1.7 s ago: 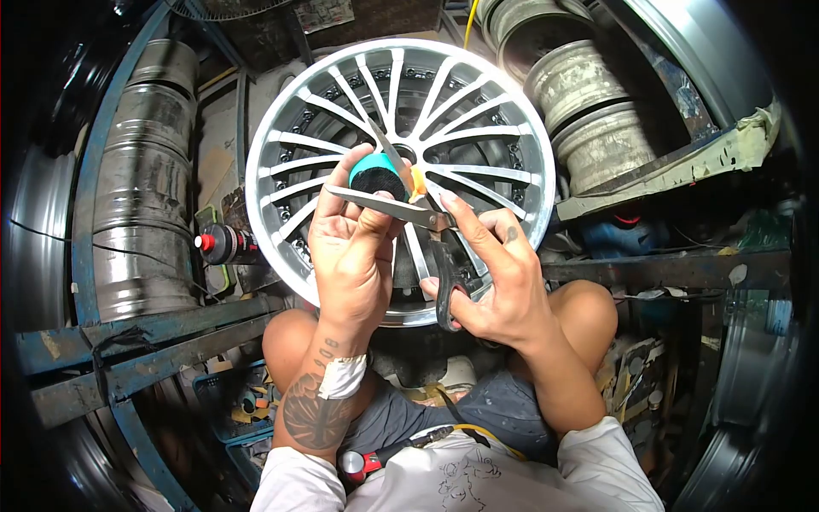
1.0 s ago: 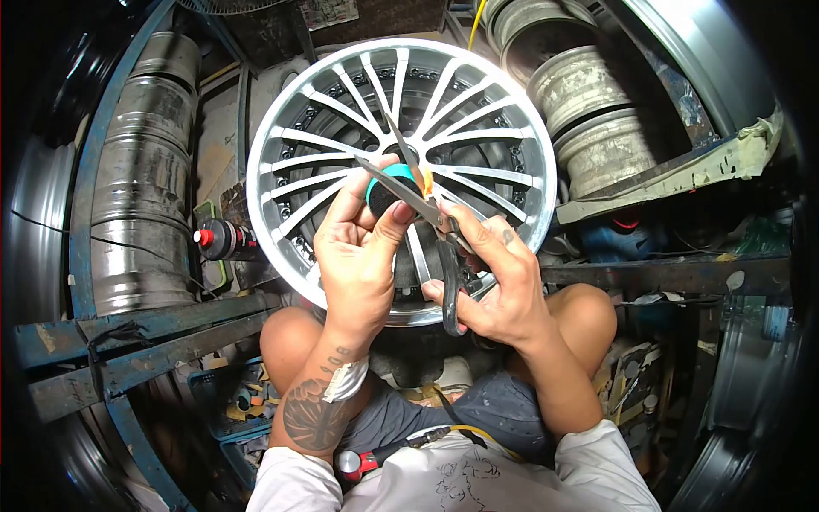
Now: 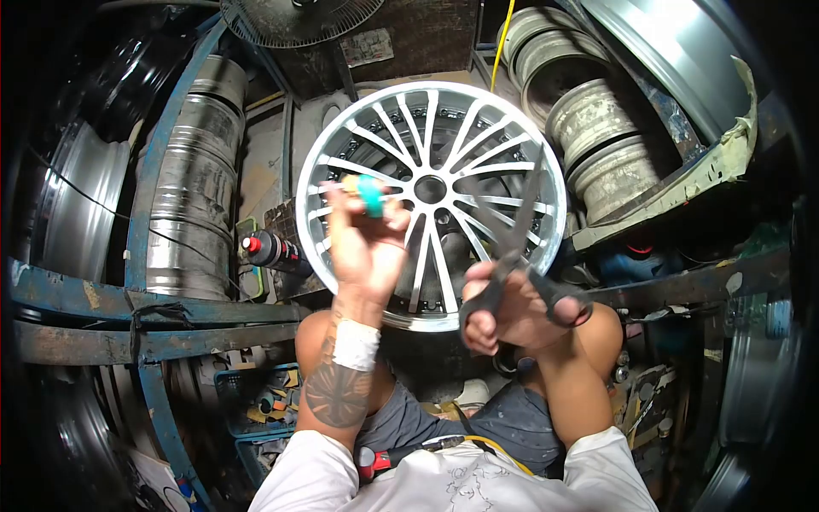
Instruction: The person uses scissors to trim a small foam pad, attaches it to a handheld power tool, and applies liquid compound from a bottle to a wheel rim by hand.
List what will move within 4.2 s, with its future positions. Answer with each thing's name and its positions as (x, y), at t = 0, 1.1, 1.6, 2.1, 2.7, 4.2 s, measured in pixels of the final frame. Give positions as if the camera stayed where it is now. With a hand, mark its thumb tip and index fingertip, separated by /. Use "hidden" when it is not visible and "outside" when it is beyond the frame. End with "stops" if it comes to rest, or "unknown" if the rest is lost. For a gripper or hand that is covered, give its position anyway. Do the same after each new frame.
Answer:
black-handled scissors: (512, 260) (457, 224) (447, 229) (451, 235) (449, 242) (455, 246)
teal and black foam pad: (369, 196) (420, 192) (416, 199) (419, 203) (414, 210) (423, 221)
left hand: (332, 187)/(358, 185) (419, 206)/(404, 177) (421, 208)/(408, 189) (428, 210)/(412, 187) (424, 219)/(409, 192) (432, 233)/(421, 204)
right hand: (584, 303)/(458, 268) (455, 274)/(468, 203) (436, 284)/(453, 212) (431, 290)/(448, 228) (421, 303)/(442, 225) (431, 312)/(448, 230)

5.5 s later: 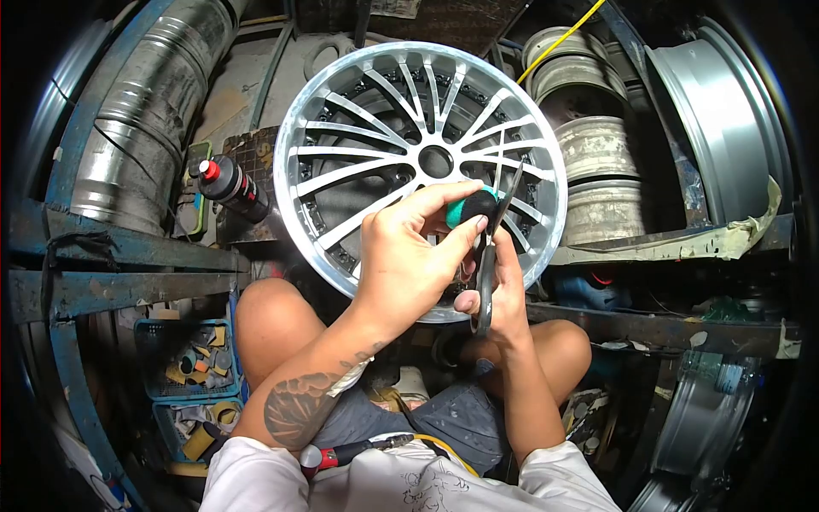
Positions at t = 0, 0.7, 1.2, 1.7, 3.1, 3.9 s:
black-handled scissors: (489, 241) (490, 239) (491, 244) (633, 256) (522, 260) (520, 246)
teal and black foam pad: (473, 210) (474, 213) (473, 218) (486, 216) (506, 200) (502, 200)
left hand: (475, 221)/(476, 189) (476, 233)/(477, 196) (478, 233)/(480, 194) (496, 234)/(492, 191) (508, 210)/(497, 180) (504, 211)/(497, 185)
right hand: (448, 310)/(474, 215) (449, 309)/(474, 220) (448, 304)/(478, 227) (626, 258)/(622, 228) (490, 317)/(519, 248) (488, 292)/(527, 230)

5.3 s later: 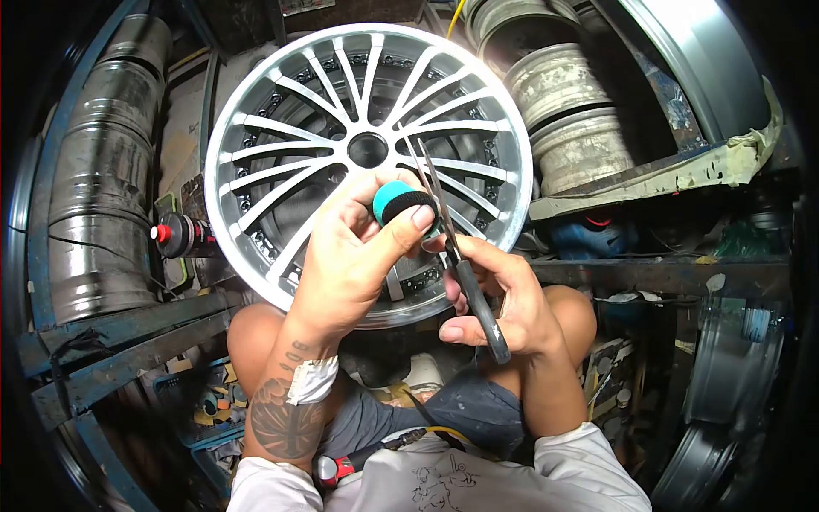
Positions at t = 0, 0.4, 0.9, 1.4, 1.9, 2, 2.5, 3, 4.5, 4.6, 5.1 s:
black-handled scissors: (453, 253) (469, 238) (540, 201) (490, 228) (468, 236) (469, 231) (456, 225) (412, 224) (402, 230) stops
teal and black foam pad: (404, 209) (408, 206) (459, 216) (449, 221) (414, 187) (414, 185) (405, 185) (375, 192) (367, 196) (368, 197) (375, 204)
left hand: (430, 212)/(424, 193) (438, 210)/(425, 186) (465, 226)/(465, 183) (463, 232)/(452, 204) (431, 204)/(419, 164) (433, 194)/(412, 158) (422, 191)/(403, 173) (395, 191)/(378, 186) (385, 185)/(386, 187) (387, 187)/(390, 186) (398, 199)/(397, 201)
right hand: (442, 337)/(437, 248) (444, 322)/(453, 229) (487, 264)/(502, 192) (479, 280)/(498, 216) (467, 287)/(481, 218) (468, 280)/(482, 214) (450, 282)/(458, 220) (400, 298)/(399, 233) (381, 294)/(384, 236) stops

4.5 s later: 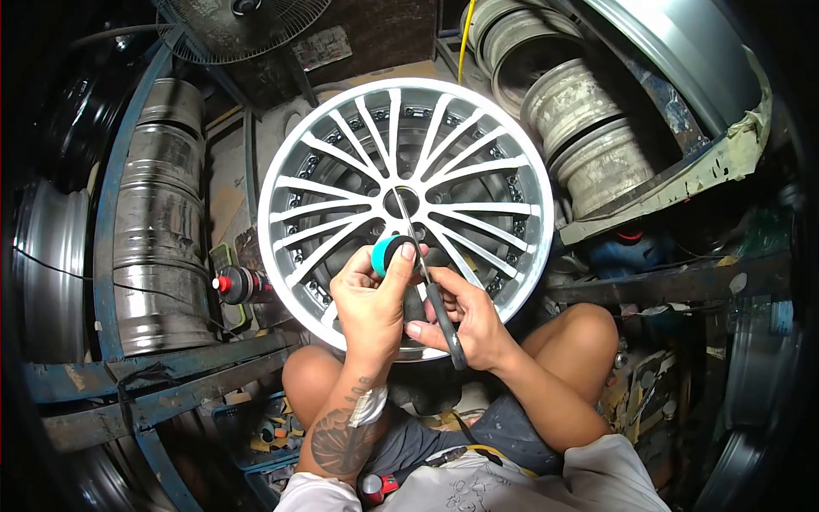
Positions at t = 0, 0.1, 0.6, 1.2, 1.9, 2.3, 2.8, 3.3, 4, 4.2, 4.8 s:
black-handled scissors: (427, 279) (428, 280) (432, 279) (434, 281) (435, 282) (436, 282) (441, 286) (447, 290) stops
teal and black foam pad: (394, 256) (394, 257) (400, 262) (400, 266) (402, 269) (400, 270) (401, 270) (405, 277) (408, 277) (409, 278) (413, 282)
left hand: (407, 247)/(409, 246) (408, 249)/(412, 246) (417, 257)/(419, 257) (418, 261)/(417, 265) (419, 264)/(417, 270) (417, 268)/(416, 272) (417, 272)/(421, 271) (420, 277)/(424, 275) (425, 281)/(427, 279) stops
right hand: (412, 333)/(414, 284) (412, 333)/(414, 287) (416, 333)/(418, 287) (416, 336)/(420, 290) (419, 338)/(422, 286) (424, 335)/(424, 292) (429, 339)/(429, 298) (434, 342)/(432, 297) (440, 341)/(445, 287) (442, 337)/(449, 285) (439, 343)/(450, 286)

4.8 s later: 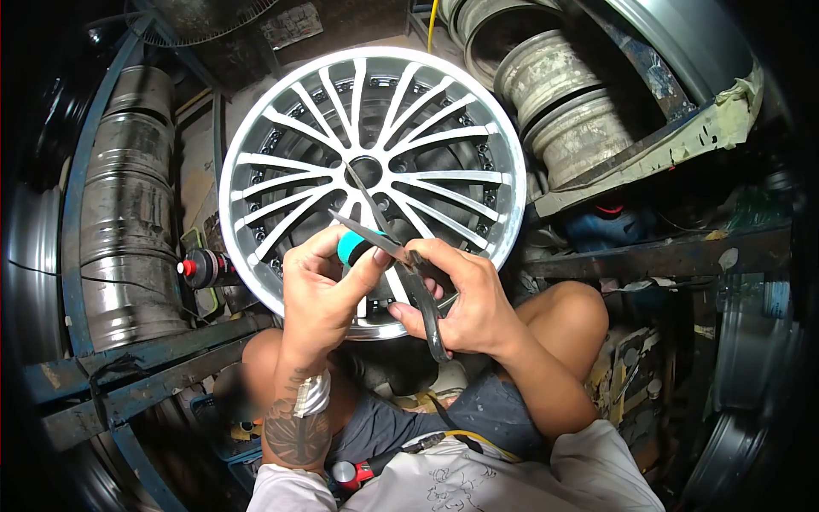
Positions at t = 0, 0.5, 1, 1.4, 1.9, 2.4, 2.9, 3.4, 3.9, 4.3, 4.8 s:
teal and black foam pad: (363, 250) (360, 253) (360, 256) (363, 259) (363, 242) (355, 228) (351, 235) (352, 240) (352, 243) (356, 246) (362, 249)
left hand: (382, 249)/(384, 242) (381, 256)/(383, 246) (379, 263)/(380, 255) (379, 267)/(383, 261) (380, 253)/(380, 229) (365, 228)/(369, 227) (365, 231)/(369, 235) (370, 238)/(372, 241) (373, 253)/(368, 236) (376, 257)/(371, 240) (382, 261)/(380, 242)
right hand: (397, 318)/(408, 254) (399, 320)/(407, 257) (399, 316)/(408, 253) (405, 317)/(412, 253) (401, 300)/(412, 247) (377, 311)/(382, 267) (383, 308)/(393, 255) (382, 303)/(391, 255) (392, 300)/(400, 242) (405, 298)/(415, 240) (422, 291)/(428, 234)

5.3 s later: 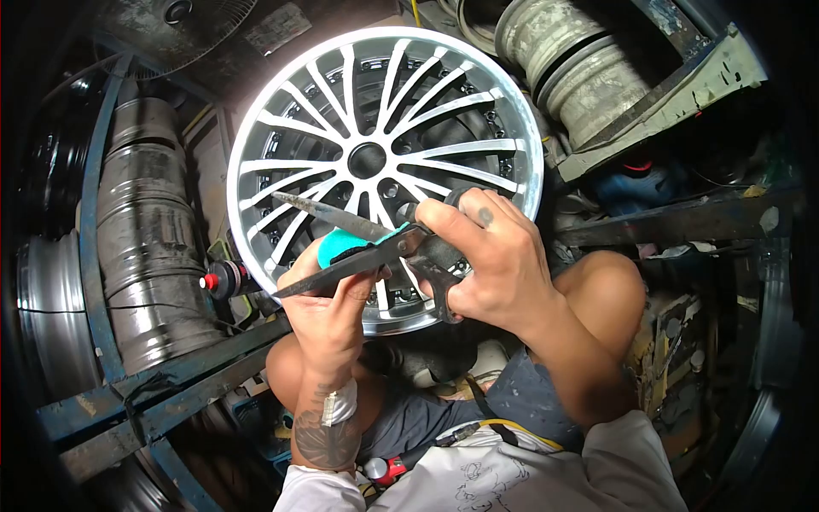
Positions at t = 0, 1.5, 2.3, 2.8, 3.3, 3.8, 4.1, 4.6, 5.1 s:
teal and black foam pad: (347, 252) (345, 235) (345, 246) (345, 255) (352, 255) (357, 259) (355, 263) (349, 256) (345, 240)
left hand: (369, 264)/(360, 240) (358, 235)/(366, 224) (359, 249)/(368, 240) (362, 261)/(369, 252) (368, 268)/(374, 254) (369, 271)/(372, 257) (371, 276)/(372, 263) (369, 265)/(369, 241) (358, 236)/(367, 233)
right hand: (449, 269)/(426, 211) (391, 309)/(389, 264) (395, 294)/(394, 243) (403, 302)/(400, 244) (407, 302)/(408, 237) (406, 305)/(406, 238) (416, 302)/(415, 239) (413, 299)/(411, 242) (386, 321)/(383, 257)

